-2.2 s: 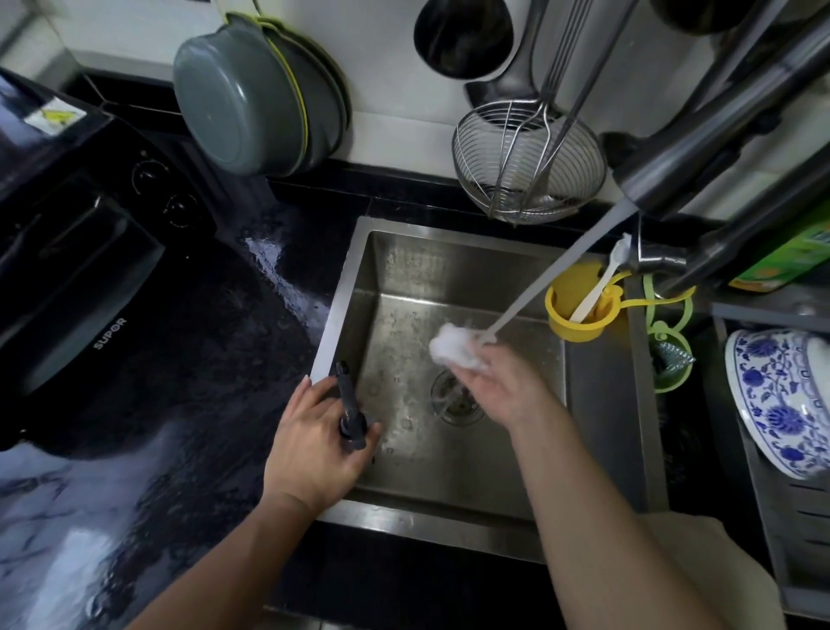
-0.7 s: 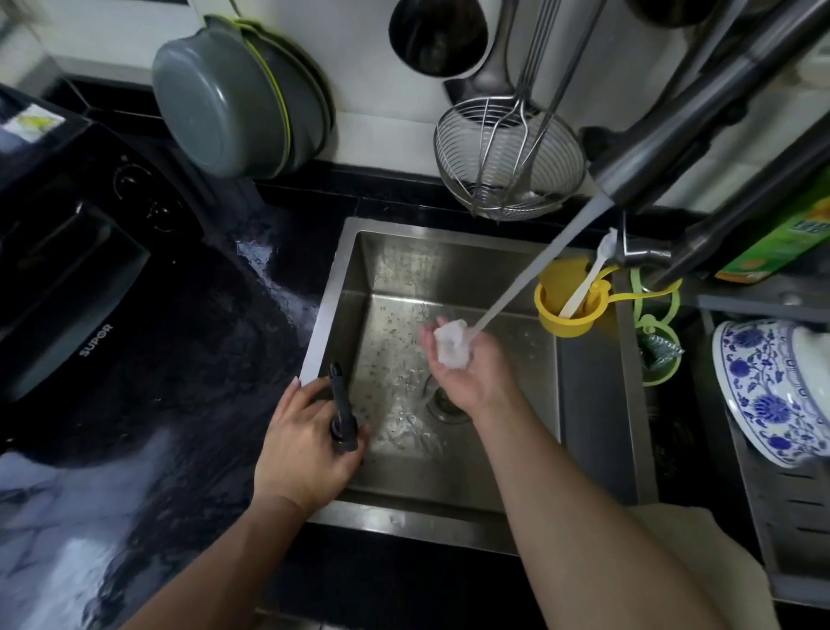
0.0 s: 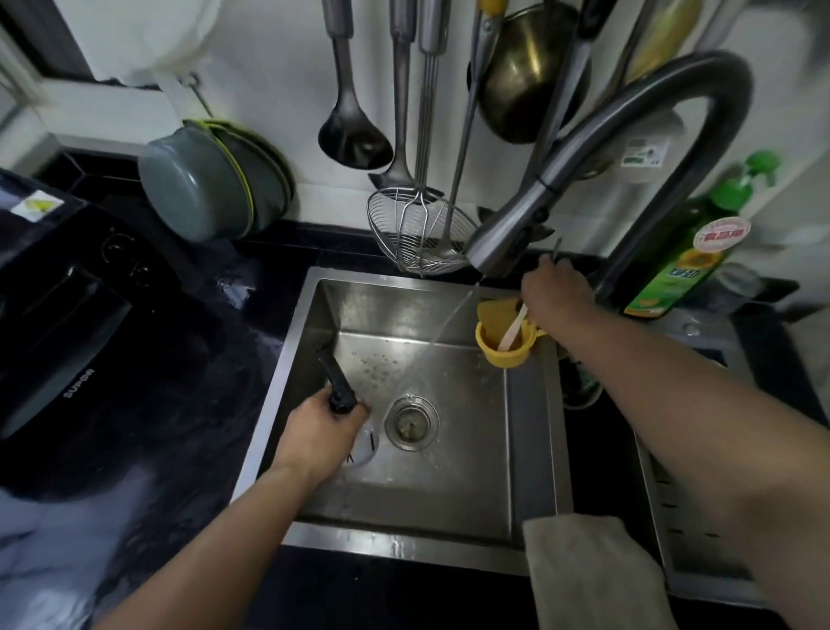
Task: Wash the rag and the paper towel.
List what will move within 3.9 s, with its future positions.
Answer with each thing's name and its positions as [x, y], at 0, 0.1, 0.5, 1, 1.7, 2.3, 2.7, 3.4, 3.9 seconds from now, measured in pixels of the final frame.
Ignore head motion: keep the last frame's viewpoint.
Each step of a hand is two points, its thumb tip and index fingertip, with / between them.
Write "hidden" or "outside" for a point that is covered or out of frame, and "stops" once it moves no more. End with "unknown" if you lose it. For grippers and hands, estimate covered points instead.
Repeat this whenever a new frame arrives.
white paper towel: [398, 404] [398, 408] [399, 428] [389, 391] [370, 322] hidden hidden [452, 457] hidden
spray bottle with black nozzle: [349, 418] [342, 427] [286, 471] [233, 480] [217, 474] [212, 476] [195, 488] [213, 478] [463, 453]
left hand: [366, 399]/[357, 406] [361, 406]/[352, 417] [310, 445]/[304, 449] [263, 449]/[258, 448] [248, 440]/[250, 437] [241, 446]/[243, 448] [224, 455]/[225, 441] [250, 458]/[255, 436] [492, 451]/[472, 450]
right hand: [544, 292]/[544, 286] [531, 304]/[526, 299] [409, 373]/[400, 407] [366, 281]/[368, 318] [358, 338]/[338, 316] [330, 230]/[333, 288] [337, 239]/[333, 285] [447, 476]/[427, 466] [428, 503]/[457, 438]

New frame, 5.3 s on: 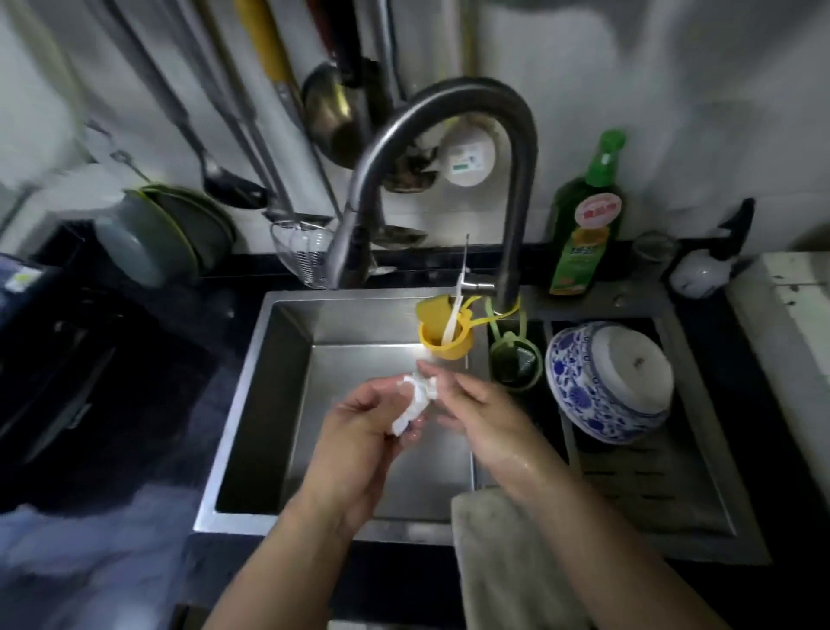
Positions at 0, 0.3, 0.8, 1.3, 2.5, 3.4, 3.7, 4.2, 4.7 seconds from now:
white paper towel: [414, 400] [273, 460] [166, 506] [198, 537] [201, 574] [166, 601] [205, 562] [223, 555] [233, 586]
left hand: [413, 394]/[424, 388] [245, 447]/[252, 444] [150, 447]/[155, 467] [160, 547]/[207, 557] [151, 480]/[219, 498] [111, 535]/[107, 561] [131, 538]/[147, 500] [91, 475]/[182, 491] outside/[217, 586]
right hand: [427, 378]/[410, 377] [305, 434]/[319, 484] [173, 511]/[171, 522] [251, 474]/[273, 469] [261, 519]/[227, 530] [293, 565]/[219, 621] [298, 503]/[304, 485] [288, 501]/[280, 499] [225, 529]/[250, 501]

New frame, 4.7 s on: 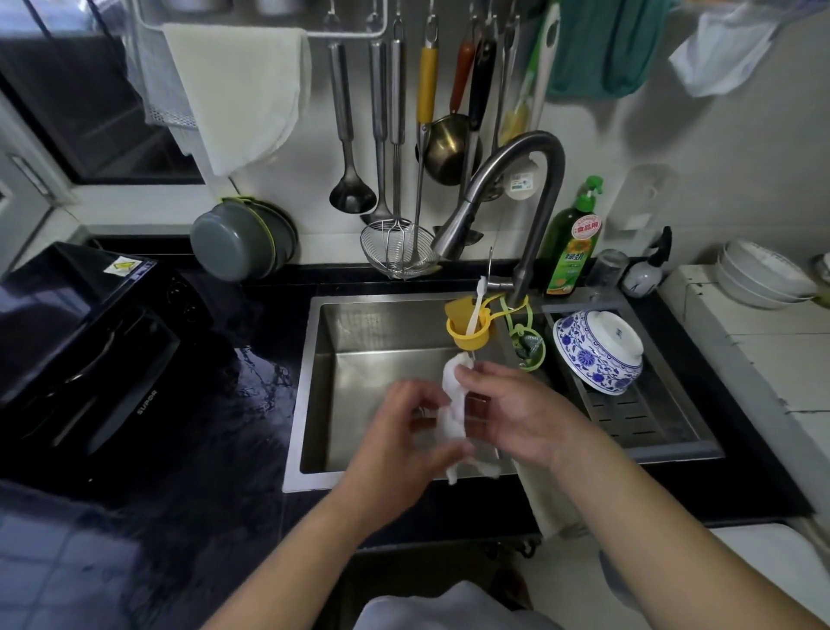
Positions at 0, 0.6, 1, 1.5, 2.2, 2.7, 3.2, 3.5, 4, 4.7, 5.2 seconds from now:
white paper towel: [455, 413] [421, 422] [417, 433] [414, 424] [346, 449] [398, 398] [394, 394] [393, 397] [428, 302] [413, 371] [419, 534]
left hand: [467, 447]/[451, 407] [410, 410]/[423, 407] [320, 399]/[337, 402] [324, 393]/[338, 400] [340, 353]/[332, 372] [329, 341]/[333, 357] [350, 325]/[346, 340] [329, 341]/[338, 349] [318, 320]/[323, 323] [329, 360]/[334, 361] [348, 572]/[356, 570]
right hand: [452, 373]/[442, 373] [401, 419]/[409, 404] [496, 402]/[488, 389] [514, 398]/[507, 397] [420, 441]/[408, 447] [469, 374]/[463, 356] [453, 395]/[480, 378] [467, 407]/[483, 401] [523, 314]/[523, 320] [506, 348]/[511, 348] [503, 570]/[507, 569]

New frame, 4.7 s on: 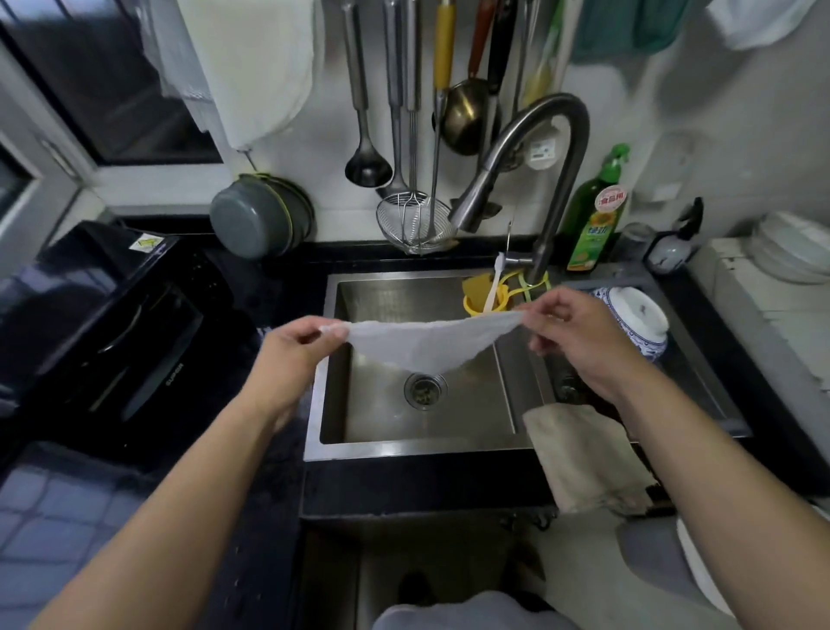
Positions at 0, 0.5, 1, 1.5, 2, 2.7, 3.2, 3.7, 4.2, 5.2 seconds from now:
white paper towel: [429, 342] [436, 502] [427, 367] [439, 476] [436, 479] [424, 478] [468, 461] [473, 468] [480, 468] [563, 419]
left hand: [347, 330]/[351, 332] [366, 536]/[375, 533] [345, 340]/[351, 347] [369, 528]/[376, 526] [373, 458]/[369, 464] [369, 481]/[362, 493] [492, 481]/[494, 471] [450, 536]/[464, 496] [453, 463]/[450, 457] [566, 410]/[542, 392]
right hand: [525, 319]/[529, 319] [518, 539]/[522, 538] [510, 334]/[510, 335] [524, 513]/[527, 511] [492, 446]/[496, 445] [468, 484]/[449, 463] [492, 456]/[495, 457] [494, 507]/[485, 486] [513, 485]/[490, 464] [560, 413]/[557, 422]

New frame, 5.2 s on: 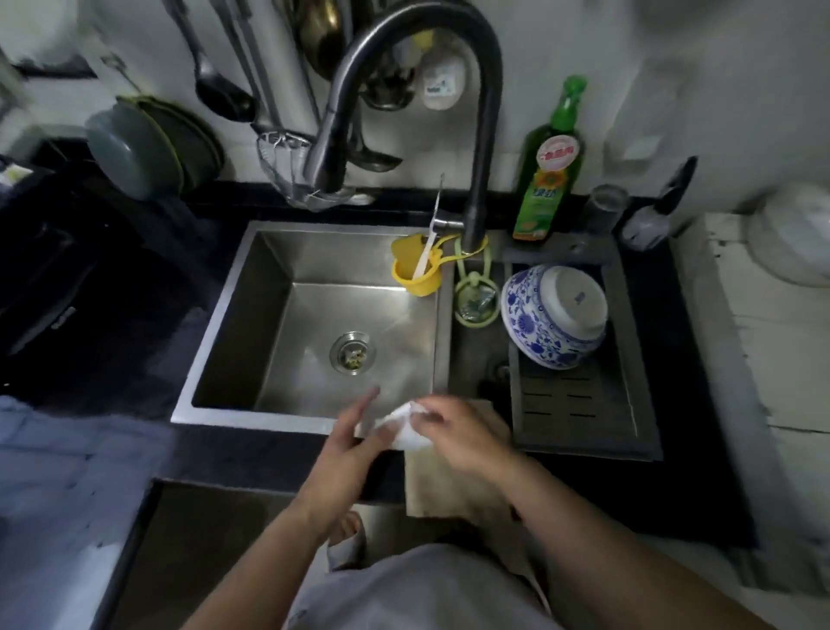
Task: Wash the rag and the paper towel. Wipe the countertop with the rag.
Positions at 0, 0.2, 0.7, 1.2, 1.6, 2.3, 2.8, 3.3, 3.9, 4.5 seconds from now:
white paper towel: [406, 425] [532, 398] [664, 281] [665, 281] [665, 281] hidden hidden hidden hidden hidden
beige rag: [449, 481] [449, 481] [449, 481] [449, 481] [467, 447] [116, 379] [80, 405] outside [33, 470] [179, 222]
left hand: [397, 420]/[389, 391] [528, 406]/[523, 406] [543, 360]/[542, 347] [423, 408]/[429, 400] [311, 488]/[322, 473] outside outside outside outside outside
right hand: [412, 416]/[410, 425] [547, 373]/[541, 376] [682, 274]/[686, 246] [676, 301]/[683, 278] [436, 476]/[439, 424] [91, 403]/[101, 367] [52, 434]/[68, 392] outside outside [153, 233]/[159, 213]

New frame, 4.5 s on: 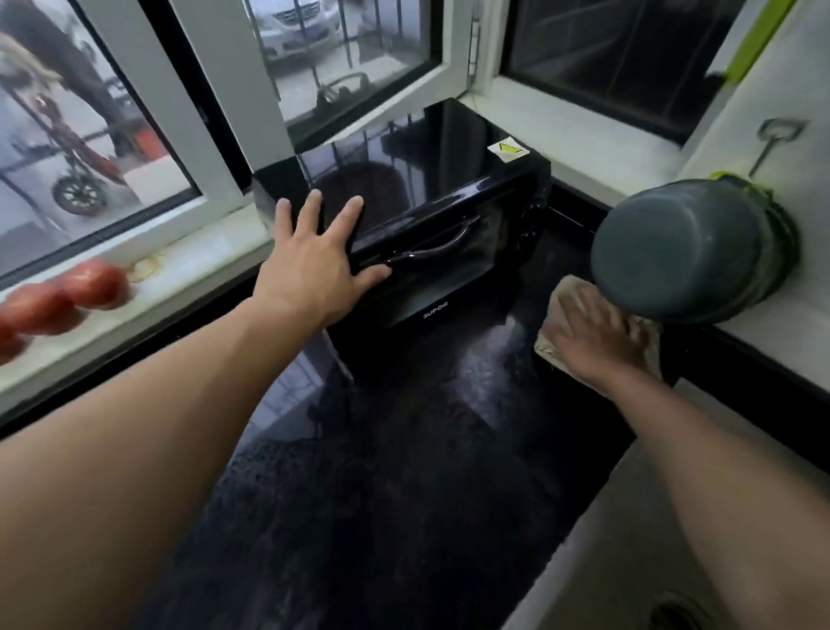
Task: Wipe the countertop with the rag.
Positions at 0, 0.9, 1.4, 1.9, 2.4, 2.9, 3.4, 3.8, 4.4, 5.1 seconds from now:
beige rag: [597, 333] [355, 424] [588, 338] outside outside [658, 359] [508, 453] [518, 356] [660, 388] outside
left hand: [387, 263]/[352, 192] [375, 250]/[356, 193] [490, 396]/[508, 340] [669, 489]/[663, 433] [669, 485]/[659, 438] [526, 444]/[551, 433] [375, 309]/[371, 246] [375, 262]/[355, 199] [339, 511]/[340, 437] outside
right hand: [550, 322]/[562, 296] [301, 446]/[311, 394] [549, 326]/[567, 302] outside outside [635, 362]/[631, 334] [479, 484]/[459, 424] [477, 350]/[479, 315] [618, 371]/[634, 342] outside

